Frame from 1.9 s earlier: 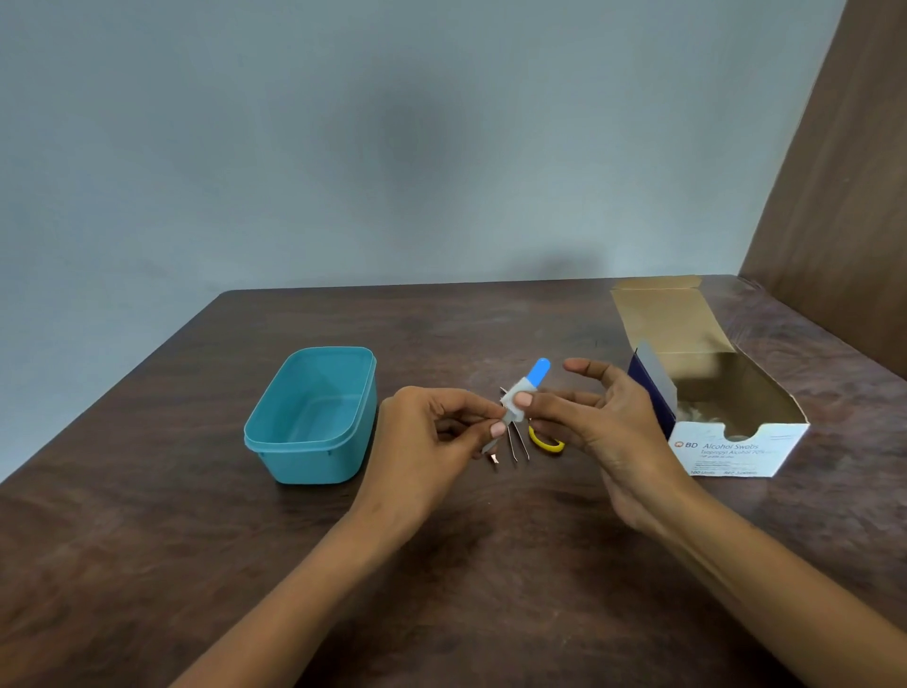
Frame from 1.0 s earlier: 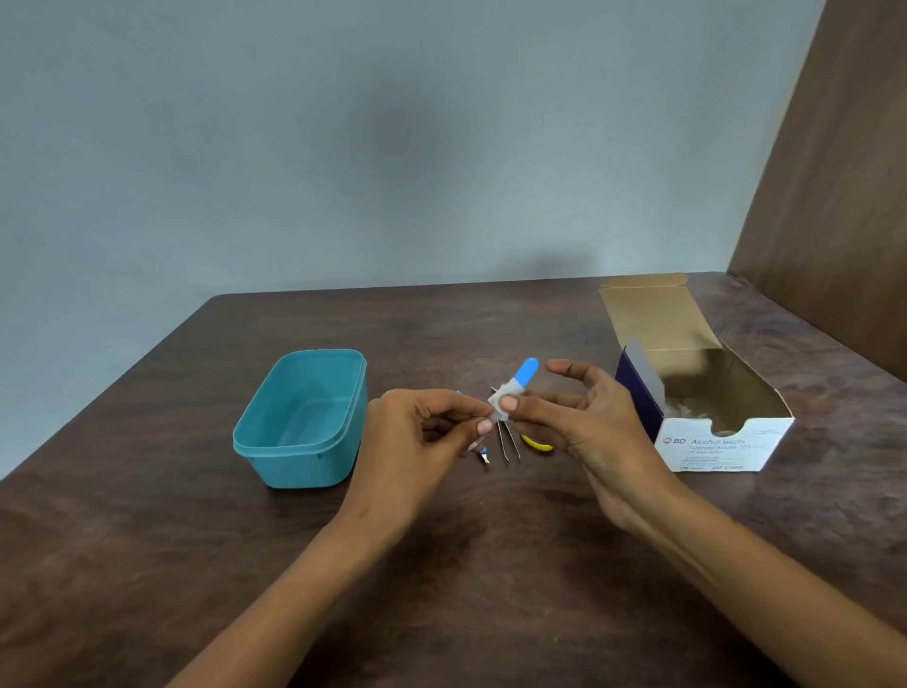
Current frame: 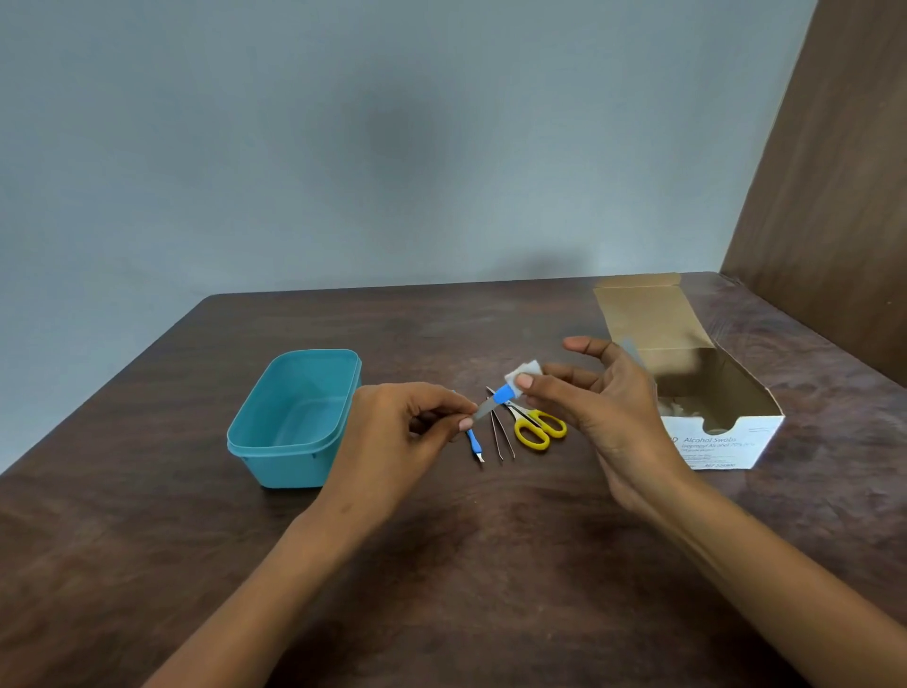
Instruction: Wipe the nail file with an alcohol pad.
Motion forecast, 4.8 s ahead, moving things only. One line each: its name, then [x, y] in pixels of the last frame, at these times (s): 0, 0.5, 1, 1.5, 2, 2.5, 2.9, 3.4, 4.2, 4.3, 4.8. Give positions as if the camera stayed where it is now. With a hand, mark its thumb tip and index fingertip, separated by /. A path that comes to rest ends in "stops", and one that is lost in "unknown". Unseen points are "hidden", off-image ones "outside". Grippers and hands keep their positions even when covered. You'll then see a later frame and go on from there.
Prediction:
metal nail file with blue handle: [488, 406] [489, 403] [480, 408] [479, 403] [487, 401] [492, 413] [491, 416] [488, 415] [495, 431] [488, 443] [494, 448]
white alcohol pad: [523, 374] [529, 370] [521, 389] [519, 387] [524, 372] [522, 375] [523, 374] [542, 358] [491, 424] [484, 436] [488, 436]
left hand: [471, 417]/[479, 401] [472, 414]/[479, 396] [473, 426]/[463, 415] [469, 415]/[459, 409] [477, 417]/[481, 410] [484, 427]/[492, 421] [483, 431]/[490, 426] [480, 428]/[483, 432] [480, 395]/[476, 395] [484, 404]/[482, 407] [470, 400]/[477, 397]
right hand: [517, 381]/[558, 338] [526, 372]/[566, 336] [514, 391]/[552, 353] [514, 389]/[557, 351] [519, 382]/[550, 348] [519, 379]/[556, 342] [518, 378]/[562, 342] [540, 364]/[580, 339] [483, 428]/[520, 375] [477, 444]/[507, 384] [483, 447]/[508, 391]

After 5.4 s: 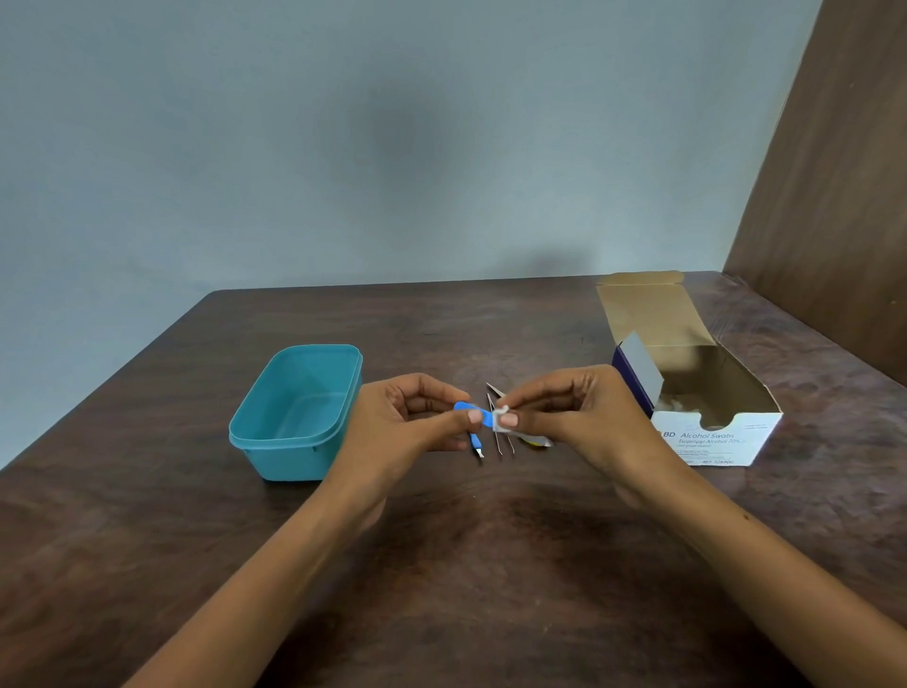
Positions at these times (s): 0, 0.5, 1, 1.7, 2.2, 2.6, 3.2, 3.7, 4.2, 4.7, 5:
metal nail file with blue handle: [503, 424] [488, 404] [490, 399] [488, 396] [486, 396] [489, 390] [496, 388] [488, 374] [498, 392] [493, 398] [501, 396]
white alcohol pad: [502, 418] [525, 367] [503, 383] [489, 390] [489, 391] [504, 386] [539, 371] [542, 354] [504, 388] [497, 394] [521, 384]
left hand: [478, 416]/[467, 405] [468, 402]/[452, 403] [476, 399]/[460, 400] [474, 395]/[456, 399] [471, 394]/[453, 398] [472, 395]/[454, 400] [480, 405]/[452, 393] [467, 394]/[464, 393] [478, 403]/[482, 405] stops
right hand: [497, 420]/[497, 402] [527, 365]/[528, 353] [511, 383]/[505, 361] [500, 389]/[493, 378] [497, 391]/[493, 380] [511, 385]/[506, 373] [539, 369]/[542, 360] [544, 350]/[550, 344] [513, 385]/[507, 380] [505, 395]/[497, 385] [524, 382]/[522, 374]

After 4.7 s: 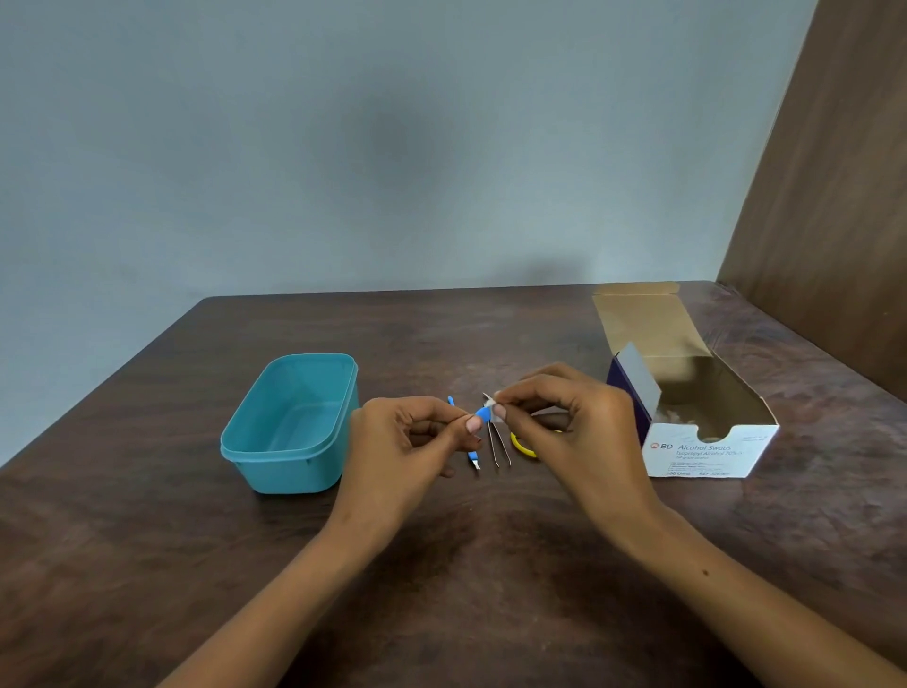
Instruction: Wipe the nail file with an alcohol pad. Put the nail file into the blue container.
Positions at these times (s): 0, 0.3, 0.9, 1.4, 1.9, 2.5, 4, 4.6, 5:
metal nail file with blue handle: [490, 410] [498, 408] [491, 415] [492, 399] [497, 403] [486, 396] hidden hidden [348, 440]
white alcohol pad: [495, 406] [518, 395] [498, 412] [520, 381] [517, 396] [533, 386] [497, 415] [494, 416] [506, 403]
left hand: [477, 421]/[481, 421] [478, 421]/[485, 418] [479, 420]/[466, 425] [468, 411]/[472, 417] [476, 415]/[476, 424] [461, 407]/[463, 409] [356, 360]/[339, 387] [389, 369]/[372, 390] [451, 429]/[472, 416]
right hand: [502, 406]/[494, 397] [521, 393]/[519, 385] [500, 406]/[497, 399] [525, 379]/[525, 376] [520, 392]/[517, 387] [535, 378]/[535, 378] [498, 410]/[498, 402] [496, 414]/[493, 406] [507, 403]/[509, 399]

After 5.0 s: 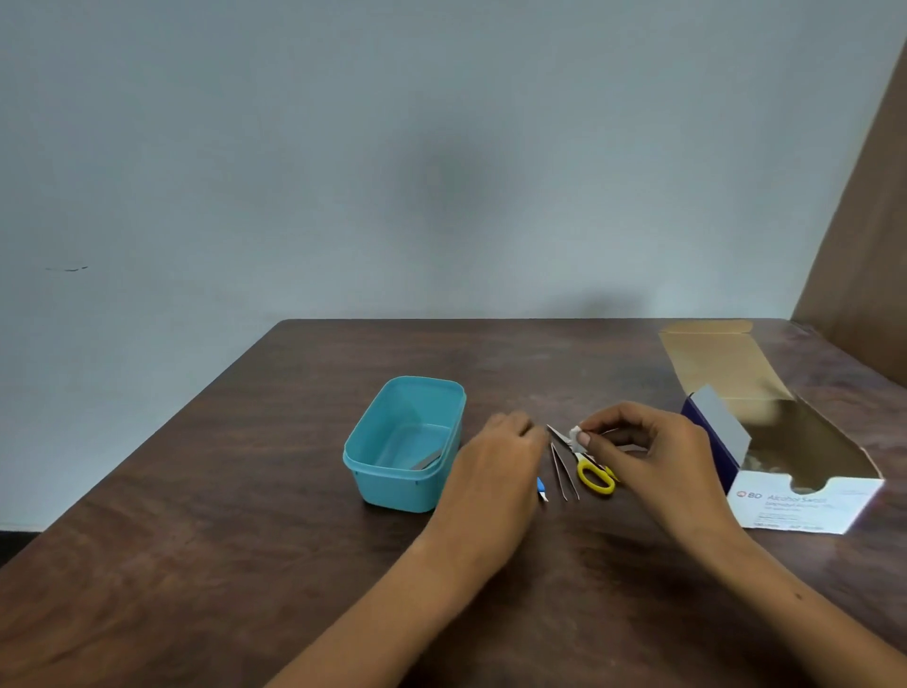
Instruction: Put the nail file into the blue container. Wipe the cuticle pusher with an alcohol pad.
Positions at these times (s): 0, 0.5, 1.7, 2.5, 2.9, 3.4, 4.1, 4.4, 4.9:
white alcohol pad: [578, 437] [587, 433] [580, 454] [591, 417] [565, 440] [563, 453] [581, 418] [587, 414] [612, 402]
blue cuticle pusher: [540, 485] [535, 479] [549, 465] [562, 444] [564, 449] [562, 453] [592, 436] [593, 424] [599, 434]
left hand: [522, 460]/[543, 448] [521, 473]/[558, 453] [564, 472]/[568, 450] [546, 456]/[556, 448] [556, 457]/[565, 451] [558, 457]/[565, 451] [590, 489]/[582, 462] [568, 467]/[580, 456] [565, 466]/[581, 468]
right hand: [578, 437]/[581, 433] [588, 437]/[584, 430] [581, 453]/[577, 448] [607, 415]/[596, 412] [583, 434]/[572, 434] [568, 463]/[565, 452] [581, 430]/[614, 416] [590, 424]/[618, 410] [619, 412]/[651, 392]

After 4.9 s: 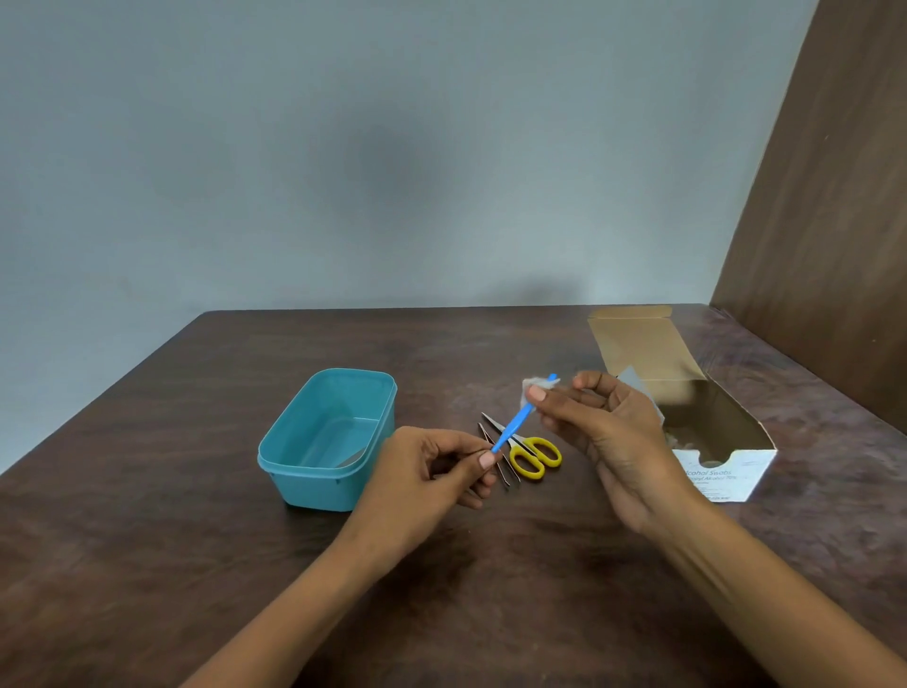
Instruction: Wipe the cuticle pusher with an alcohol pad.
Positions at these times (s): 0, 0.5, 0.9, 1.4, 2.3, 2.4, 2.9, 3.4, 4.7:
white alcohol pad: [534, 389] [515, 406] [540, 389] [551, 384] [517, 408] [515, 410] [541, 388] [539, 387] [499, 418]
left hand: [491, 455]/[506, 456] [478, 444]/[499, 448] [480, 443]/[498, 450] [472, 439]/[493, 455] [480, 440]/[487, 451] [478, 439]/[487, 452] [468, 438]/[480, 449] [468, 442]/[479, 452] [479, 435]/[486, 450]
right hand: [539, 399]/[572, 377] [517, 426]/[539, 400] [535, 404]/[566, 382] [542, 395]/[580, 378] [517, 418]/[540, 401] [515, 419]/[541, 401] [539, 394]/[574, 388] [536, 390]/[563, 387] [497, 426]/[520, 399]

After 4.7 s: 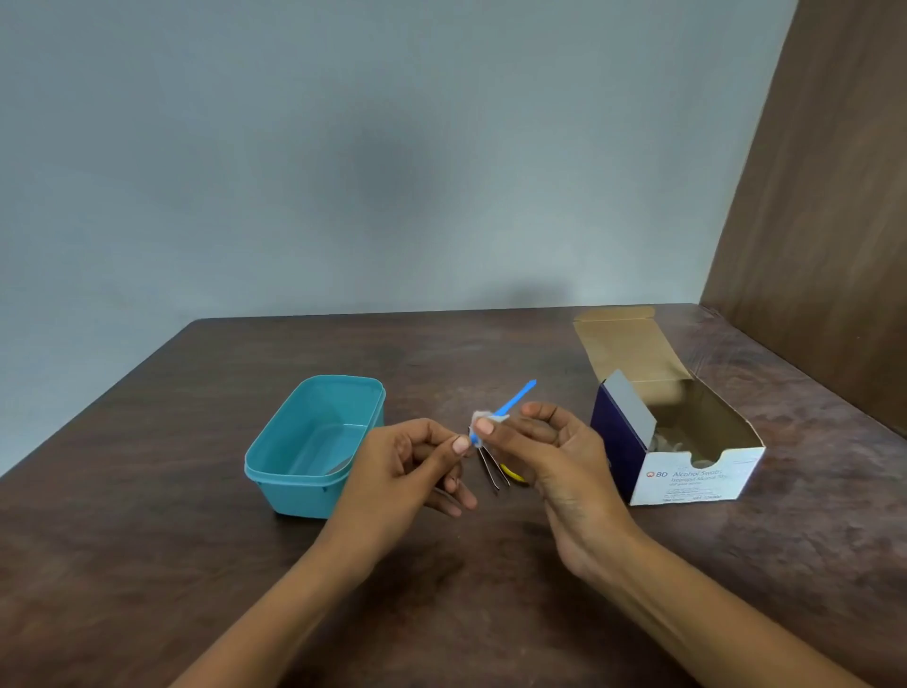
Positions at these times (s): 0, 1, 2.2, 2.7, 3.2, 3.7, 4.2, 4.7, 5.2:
white alcohol pad: [485, 423] [471, 465] [480, 477] [477, 478] [469, 454] [481, 451] [494, 454] [483, 442] [486, 436]
blue cuticle pusher: [489, 426] [477, 459] [475, 464] [468, 456] [474, 463] [469, 446] [471, 438] [453, 425] [443, 419]
left hand: [466, 440]/[473, 454] [468, 431]/[481, 430] [458, 428]/[483, 419] [445, 424]/[465, 416] [459, 429]/[472, 435] [454, 422]/[465, 427] [447, 414]/[459, 418] [471, 435]/[467, 415] [458, 428]/[453, 408]
right hand: [482, 430]/[507, 403] [462, 476]/[492, 424] [472, 490]/[468, 477] [470, 501]/[476, 487] [463, 473]/[472, 454] [476, 469]/[481, 453] [495, 472]/[496, 455] [484, 461]/[485, 445] [490, 452]/[488, 437]

